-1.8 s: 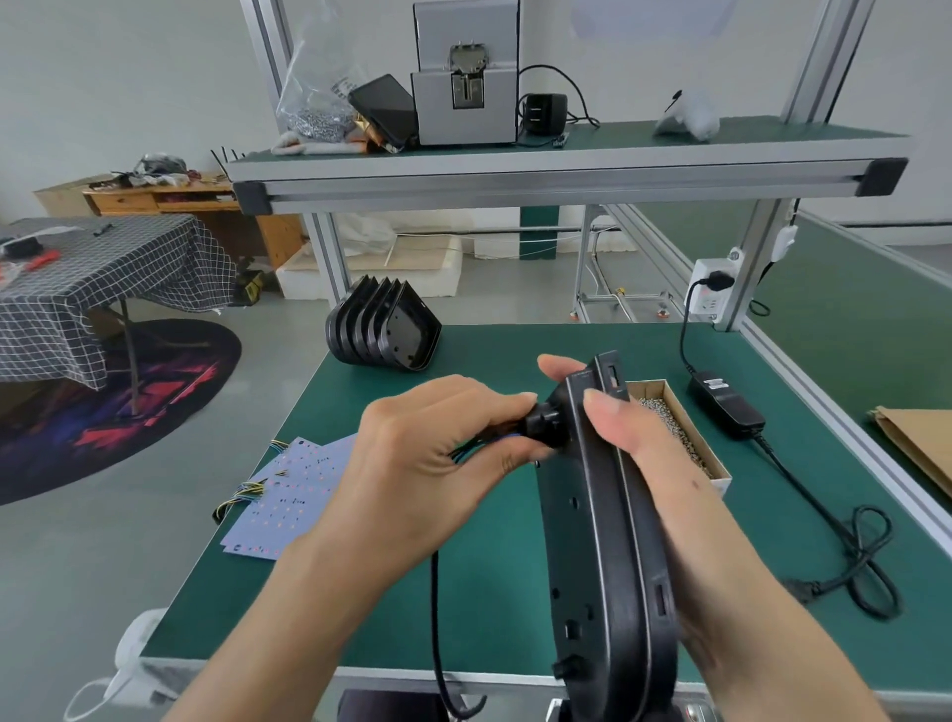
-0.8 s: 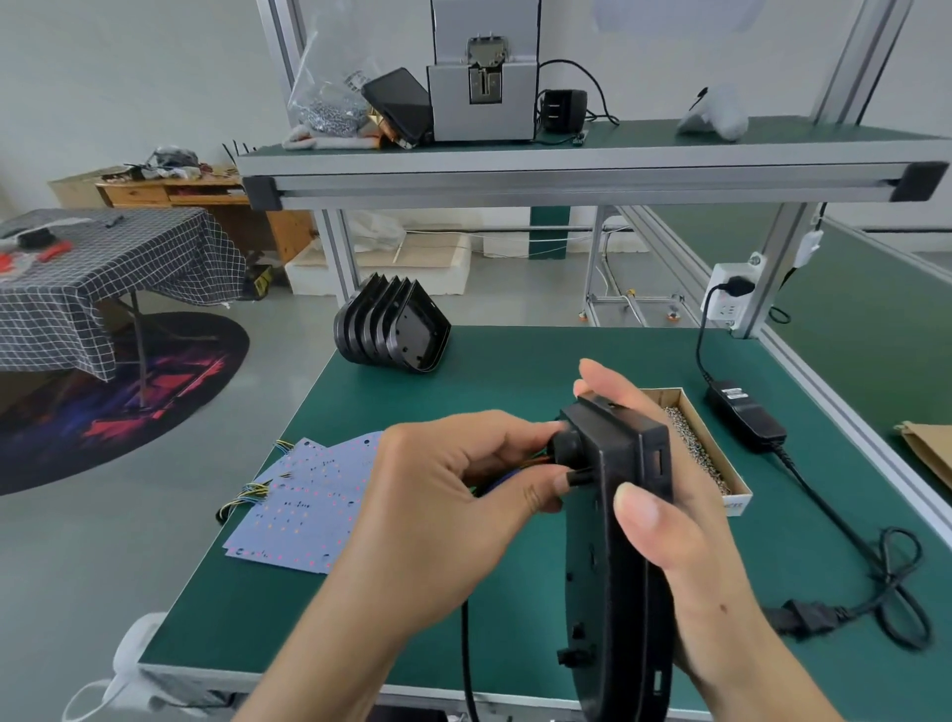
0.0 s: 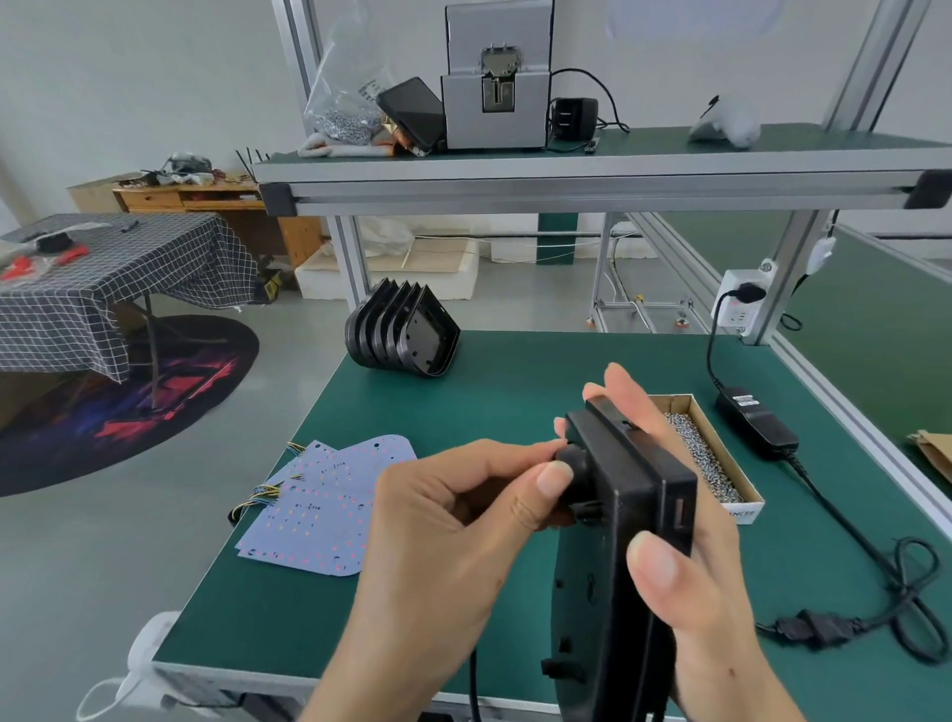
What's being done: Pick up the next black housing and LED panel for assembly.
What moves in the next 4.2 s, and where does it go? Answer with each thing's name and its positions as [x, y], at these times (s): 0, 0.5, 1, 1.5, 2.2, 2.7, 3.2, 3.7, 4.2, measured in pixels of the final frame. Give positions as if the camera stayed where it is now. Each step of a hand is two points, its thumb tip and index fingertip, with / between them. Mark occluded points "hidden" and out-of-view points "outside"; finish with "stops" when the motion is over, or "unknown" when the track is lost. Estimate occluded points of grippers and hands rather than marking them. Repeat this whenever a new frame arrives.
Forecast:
black housing with LED panel: [617, 578] [627, 578] [626, 553] [598, 515] [605, 541] [609, 541] [623, 520] [601, 517] [560, 495]
left hand: [563, 477]/[576, 444] [578, 492]/[598, 452] [543, 448]/[550, 477] [576, 476]/[561, 521] [587, 480]/[599, 527] [589, 473]/[597, 530] [565, 437]/[553, 502] [557, 419]/[556, 474] [533, 519]/[546, 500]

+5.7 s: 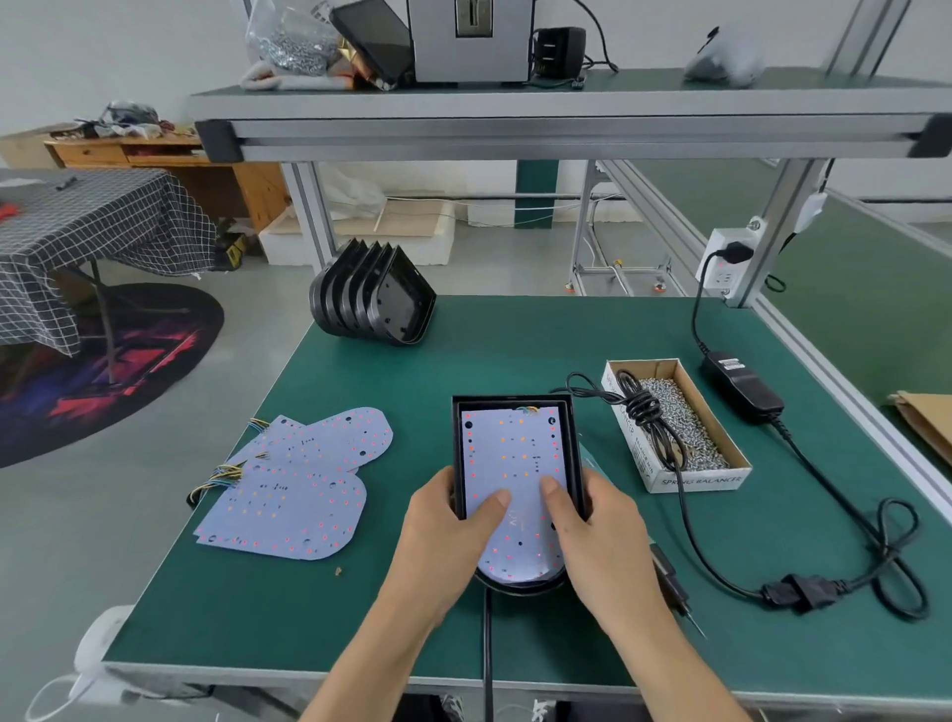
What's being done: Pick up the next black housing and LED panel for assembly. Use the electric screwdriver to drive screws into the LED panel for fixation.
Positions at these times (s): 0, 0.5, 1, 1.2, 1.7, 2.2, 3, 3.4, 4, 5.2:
black housing with LED panel: [516, 491] [493, 510] [505, 516] [506, 512] [519, 510] [523, 509] [529, 500] stops
teal electric screwdriver: [625, 514] [625, 514] [625, 514] [625, 514] [601, 489] [721, 435] [798, 490] [805, 489] [809, 498] [787, 451]
small silver screw: hidden hidden hidden hidden hidden hidden hidden hidden [677, 413] [565, 516]
left hand: [504, 498]/[499, 483] [475, 455]/[470, 474] [480, 456]/[470, 490] [479, 455]/[456, 494] [490, 458]/[465, 486] [490, 467]/[457, 481] [671, 414]/[671, 417] [650, 428]/[662, 430] [674, 405]/[672, 405] [550, 495]/[564, 537]
right hand: [548, 479]/[548, 498] [529, 494]/[526, 508] [535, 497]/[548, 528] [531, 504]/[556, 536] [587, 510]/[615, 488] [680, 444]/[684, 434] [737, 480]/[732, 454] [732, 483]/[730, 457] [745, 481]/[740, 457] [729, 398]/[736, 378]

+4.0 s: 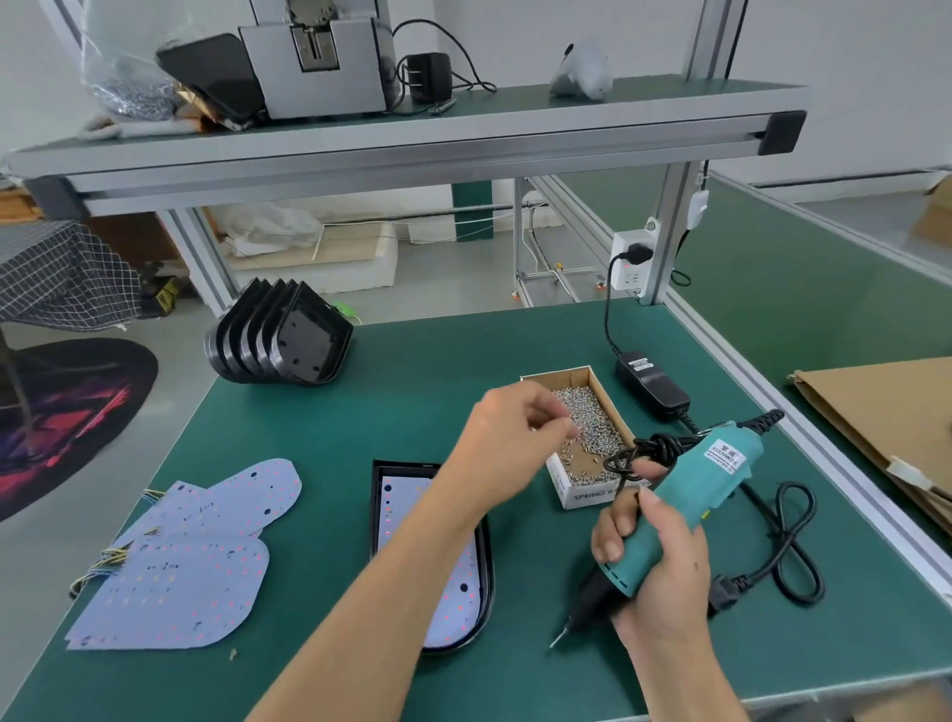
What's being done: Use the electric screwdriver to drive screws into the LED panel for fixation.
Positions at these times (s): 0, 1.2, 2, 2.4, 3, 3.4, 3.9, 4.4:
teal electric screwdriver: [672, 514] [620, 478] [622, 489] [611, 494] [596, 502] [536, 521] [516, 520] [499, 530]
small silver screw: [573, 429] [446, 565] [454, 567] [453, 569] [441, 580] [414, 616] stops
left hand: [569, 421]/[568, 421] [427, 545]/[448, 586] [435, 553]/[450, 591] [433, 564]/[448, 567] [328, 542]/[352, 533] [409, 565]/[377, 575] [408, 566]/[384, 578] [405, 566]/[379, 584]
right hand: [638, 492]/[633, 467] [590, 420]/[595, 397] [592, 433]/[602, 413] unknown

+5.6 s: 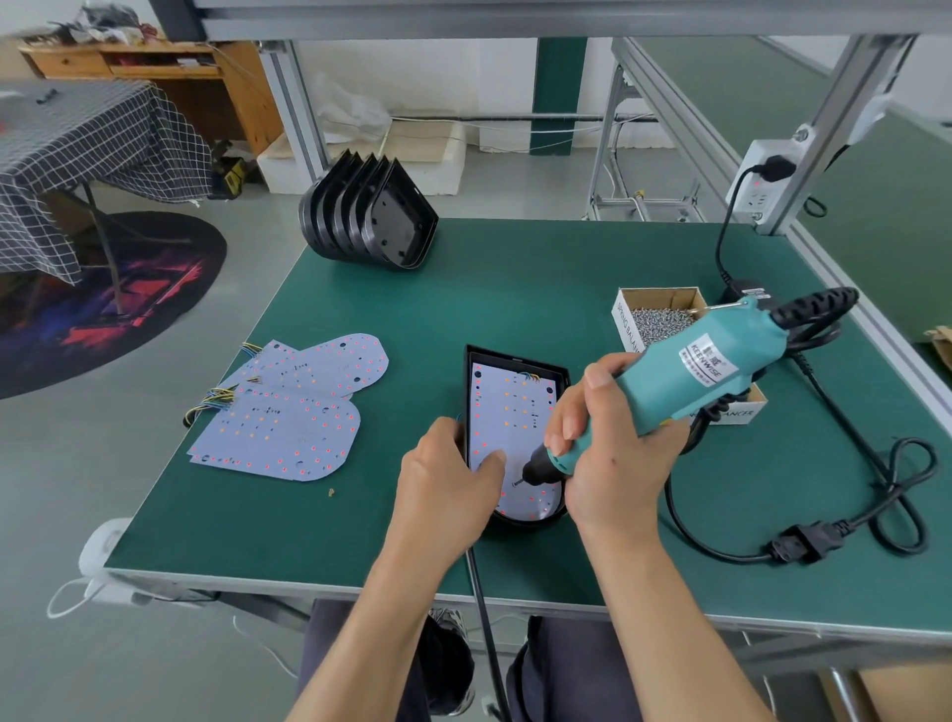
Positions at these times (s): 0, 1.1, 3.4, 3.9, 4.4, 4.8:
black housing with LED panel: [515, 436] [530, 422] [530, 422] [530, 422] [530, 422] [524, 434]
teal electric screwdriver: [662, 387] [853, 458] hidden hidden [777, 352] [711, 329]
small silver screw: hidden hidden [563, 445] [571, 440] [566, 392] [557, 395]
left hand: [491, 448]/[470, 456] [699, 356]/[704, 356] [554, 416]/[560, 459] [551, 422]/[568, 434] [488, 388]/[448, 365] [501, 417]/[464, 415]
right hand: [587, 368]/[595, 382] [843, 415]/[805, 399] unknown

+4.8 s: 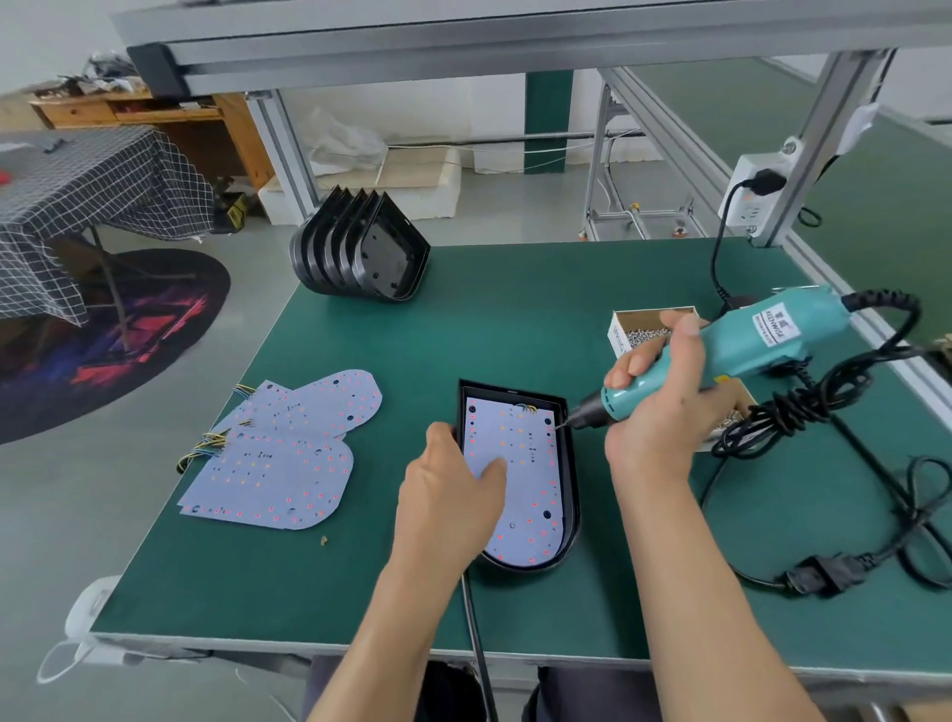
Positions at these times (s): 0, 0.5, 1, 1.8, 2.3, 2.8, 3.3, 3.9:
teal electric screwdriver: [707, 357] [698, 352] [695, 351] [681, 352] [679, 350] [713, 345] [829, 467] [834, 488]
left hand: [496, 454]/[459, 452] [498, 450]/[461, 440] [501, 449]/[467, 436] [500, 448]/[469, 436] [499, 447]/[468, 433] [501, 452]/[467, 444] [571, 369]/[576, 375] [678, 396]/[668, 379]
right hand: [678, 318]/[664, 328] [668, 319]/[654, 331] [664, 320]/[650, 332] [642, 319]/[641, 338] [641, 321]/[636, 346] [671, 310]/[654, 324] [817, 413]/[776, 423] [819, 436]/[780, 444]

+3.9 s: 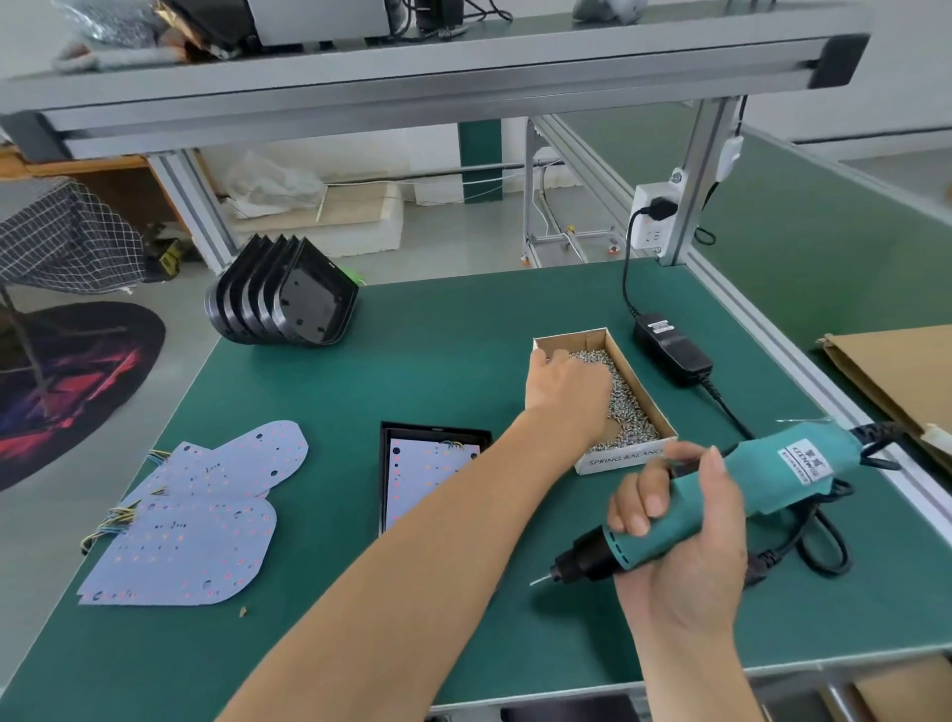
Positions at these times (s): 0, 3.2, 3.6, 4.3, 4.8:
black housing with LED panel: [428, 484] [428, 484] [428, 484] [421, 515] [419, 516]
teal electric screwdriver: [714, 497] hidden [597, 395] [533, 366] [526, 358]
small silver screw: hidden [439, 494] [428, 462] [393, 461] [389, 459]
left hand: [597, 415]/[584, 400] [462, 509]/[440, 462] [401, 498]/[359, 479] [403, 490]/[386, 497] [402, 489]/[387, 500]

